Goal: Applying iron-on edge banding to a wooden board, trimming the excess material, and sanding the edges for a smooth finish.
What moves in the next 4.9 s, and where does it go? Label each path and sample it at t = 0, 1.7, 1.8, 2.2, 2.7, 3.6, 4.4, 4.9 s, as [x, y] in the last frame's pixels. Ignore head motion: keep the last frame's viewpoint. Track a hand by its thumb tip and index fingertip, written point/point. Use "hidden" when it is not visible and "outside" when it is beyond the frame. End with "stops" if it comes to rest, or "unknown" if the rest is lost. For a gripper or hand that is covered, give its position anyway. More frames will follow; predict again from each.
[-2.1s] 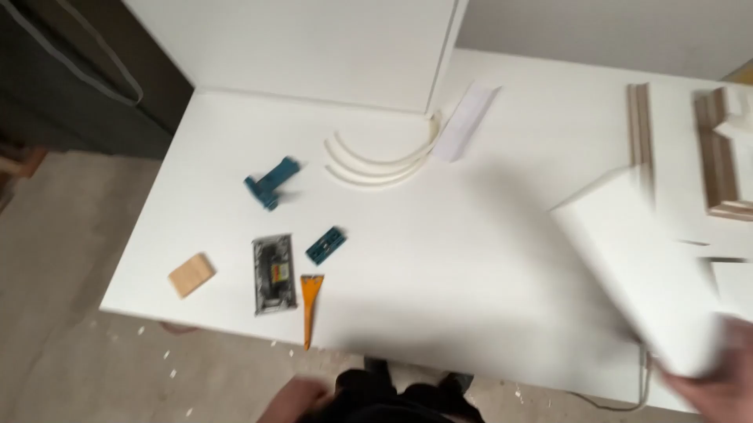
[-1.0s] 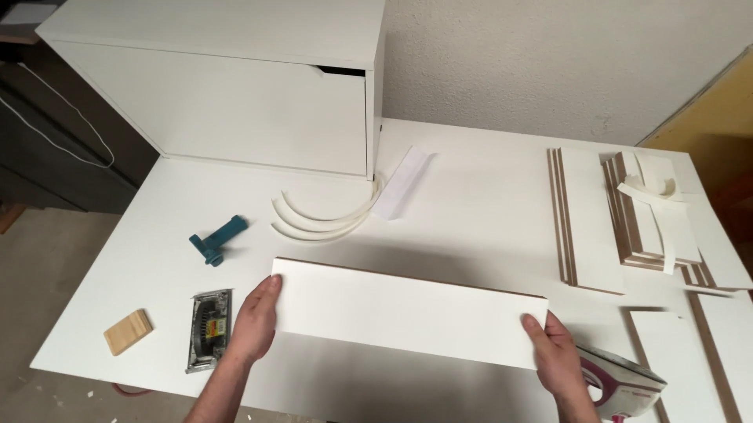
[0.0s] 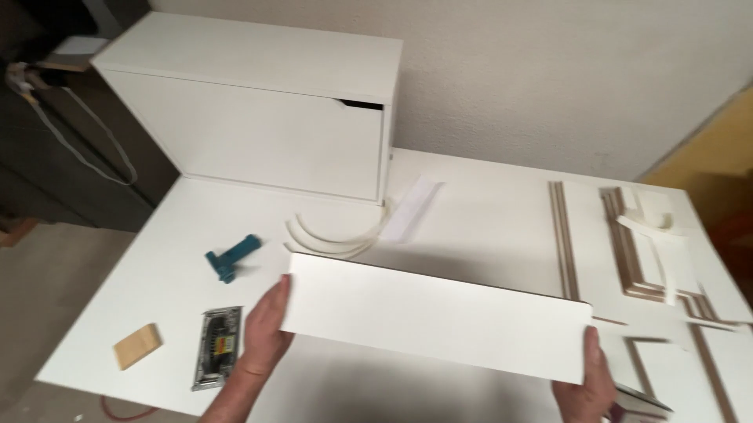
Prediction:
white laminated board: [438, 317] [406, 294] stops
white edge banding strip: [329, 257] [329, 257] [329, 257] [332, 265] [392, 289] [399, 373] [398, 382] [407, 352]
left hand: [283, 307]/[279, 281] [295, 339]/[291, 343] [289, 332]/[285, 337] [308, 264]/[306, 264] [323, 322]/[328, 320] [347, 300]/[339, 274] [337, 297]/[330, 268] [337, 356]/[330, 362]

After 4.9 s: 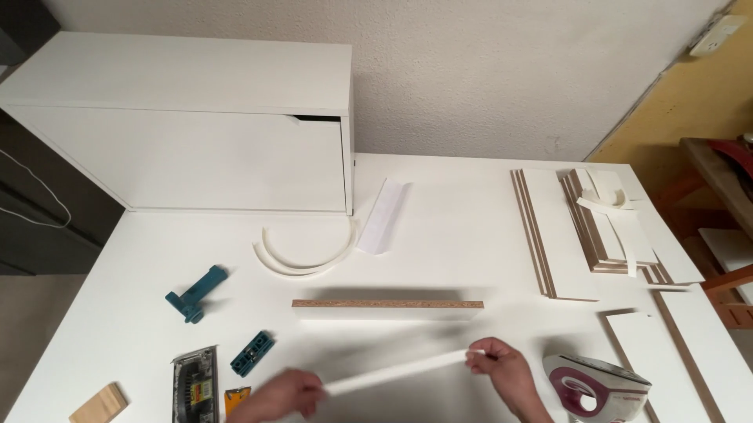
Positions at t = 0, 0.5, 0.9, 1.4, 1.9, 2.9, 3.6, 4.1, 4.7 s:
white edge banding strip: [398, 371] [389, 305] [391, 307] [390, 307] [388, 307] [395, 304] [372, 305] [386, 304] [378, 303]
folded white paper sheet: [384, 215] [384, 215] [384, 215] [384, 215] [384, 215] [384, 215] [434, 285] [415, 305] [420, 304]
left hand: [326, 392]/[319, 399] [305, 298]/[302, 292] [298, 301]/[297, 306] [294, 297]/[295, 305] [295, 299]/[297, 303] [349, 244]/[343, 247] [403, 270]/[407, 267] [365, 293]/[377, 298] [402, 314]/[414, 305]
right hand: [470, 354]/[468, 350] [482, 302]/[482, 302] [481, 305]/[479, 308] [482, 305]/[478, 307] stops

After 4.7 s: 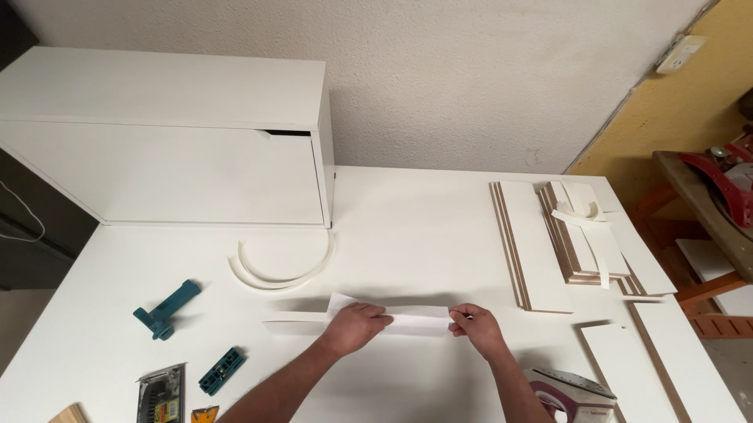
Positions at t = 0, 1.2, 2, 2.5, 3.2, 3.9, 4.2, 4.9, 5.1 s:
folded white paper sheet: [394, 317] [390, 325] [416, 325] [422, 325] [342, 332] stops
purple and white clothes iron: [567, 397] [567, 397] [567, 397] [530, 370] [479, 333] [441, 323] [423, 321] [374, 328] [416, 325]
left hand: [378, 328]/[389, 318] [350, 325]/[358, 321] [395, 323]/[400, 324] [394, 323]/[399, 324] [394, 321]/[398, 326] [389, 323]/[388, 326] [356, 325]/[358, 323] [313, 323]/[321, 326] [314, 321]/[323, 324]
right hand: [453, 314]/[449, 315] [456, 324]/[455, 327] [456, 343]/[458, 337] unknown

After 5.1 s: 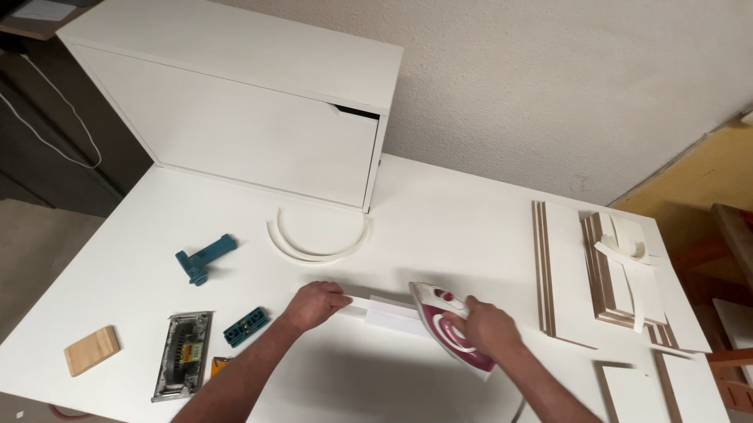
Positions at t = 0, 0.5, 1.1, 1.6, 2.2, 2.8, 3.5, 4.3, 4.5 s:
folded white paper sheet: [406, 320] [406, 320] [406, 320] [406, 320] [406, 320] [364, 319] [330, 309] [276, 295] [269, 292]
purple and white clothes iron: [453, 327] [486, 334] [407, 319] [447, 326] [462, 329] [405, 321] [381, 314] [341, 306] [327, 301]
left hand: [342, 300]/[349, 304] [344, 301]/[349, 305] [309, 295]/[319, 299] [307, 295]/[319, 296] [312, 299]/[320, 294] [372, 319]/[366, 326] [351, 308]/[327, 318] [284, 290]/[279, 297] [283, 290]/[278, 300]
right hand: [444, 314]/[468, 315] [477, 322]/[502, 322] [402, 306]/[427, 308] [441, 315]/[467, 314] [454, 318]/[479, 317] [406, 307]/[430, 311] [387, 299]/[414, 306] [355, 292]/[382, 298] [344, 289]/[371, 293]

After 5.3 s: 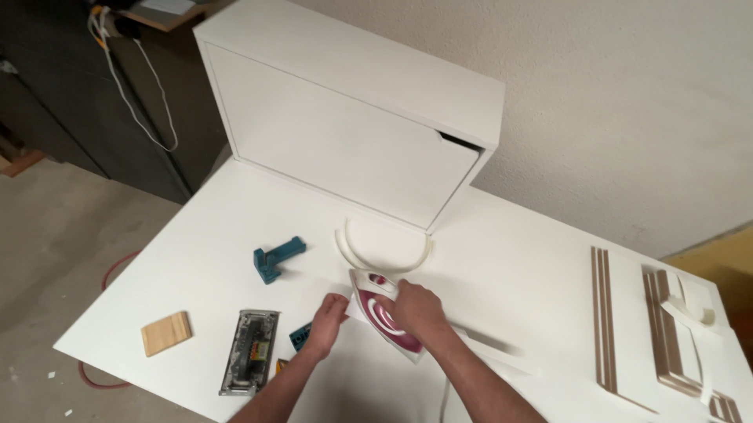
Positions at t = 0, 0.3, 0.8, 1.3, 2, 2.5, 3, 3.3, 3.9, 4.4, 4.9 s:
folded white paper sheet: [394, 320] [433, 326] [433, 329] [428, 327] [436, 328] stops
purple and white clothes iron: [387, 313] [373, 304] [418, 323] [458, 338] [393, 312] [473, 343] [400, 315] [420, 323] [433, 327] [393, 312] [460, 338]
left hand: [344, 300]/[346, 307] [334, 298]/[345, 301] [360, 313]/[368, 307] [370, 316]/[373, 310] stops
right hand: [376, 296]/[400, 297] [368, 290]/[390, 292] [413, 309]/[434, 313] [452, 324]/[472, 325] [391, 301]/[408, 299] [466, 331]/[484, 329] [395, 304]/[413, 302] [414, 313]/[434, 310] [429, 315]/[449, 314] [390, 303]/[410, 300] [456, 327]/[475, 329]

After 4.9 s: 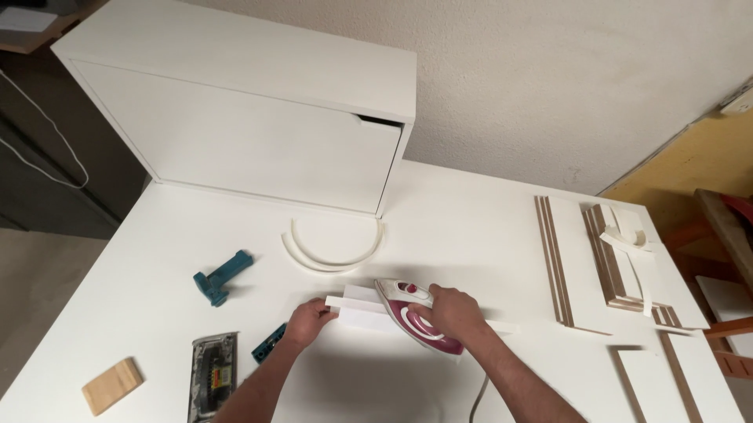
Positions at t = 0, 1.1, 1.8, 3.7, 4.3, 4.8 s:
folded white paper sheet: [382, 310] [441, 322] [473, 328] [443, 272] [428, 260] [428, 260]
purple and white clothes iron: [419, 315] [470, 324] [506, 330] [619, 402] stops
small wooden block: [112, 385] [112, 385] [112, 385] [112, 385] [116, 368] [388, 394]
left hand: [335, 314]/[334, 310] [404, 310]/[405, 323] [423, 313]/[420, 326] [379, 259]/[362, 258] [126, 375]/[112, 351] [373, 396]/[387, 364]
right hand: [411, 306]/[431, 302] [460, 312]/[480, 311] [494, 314]/[515, 319] unknown

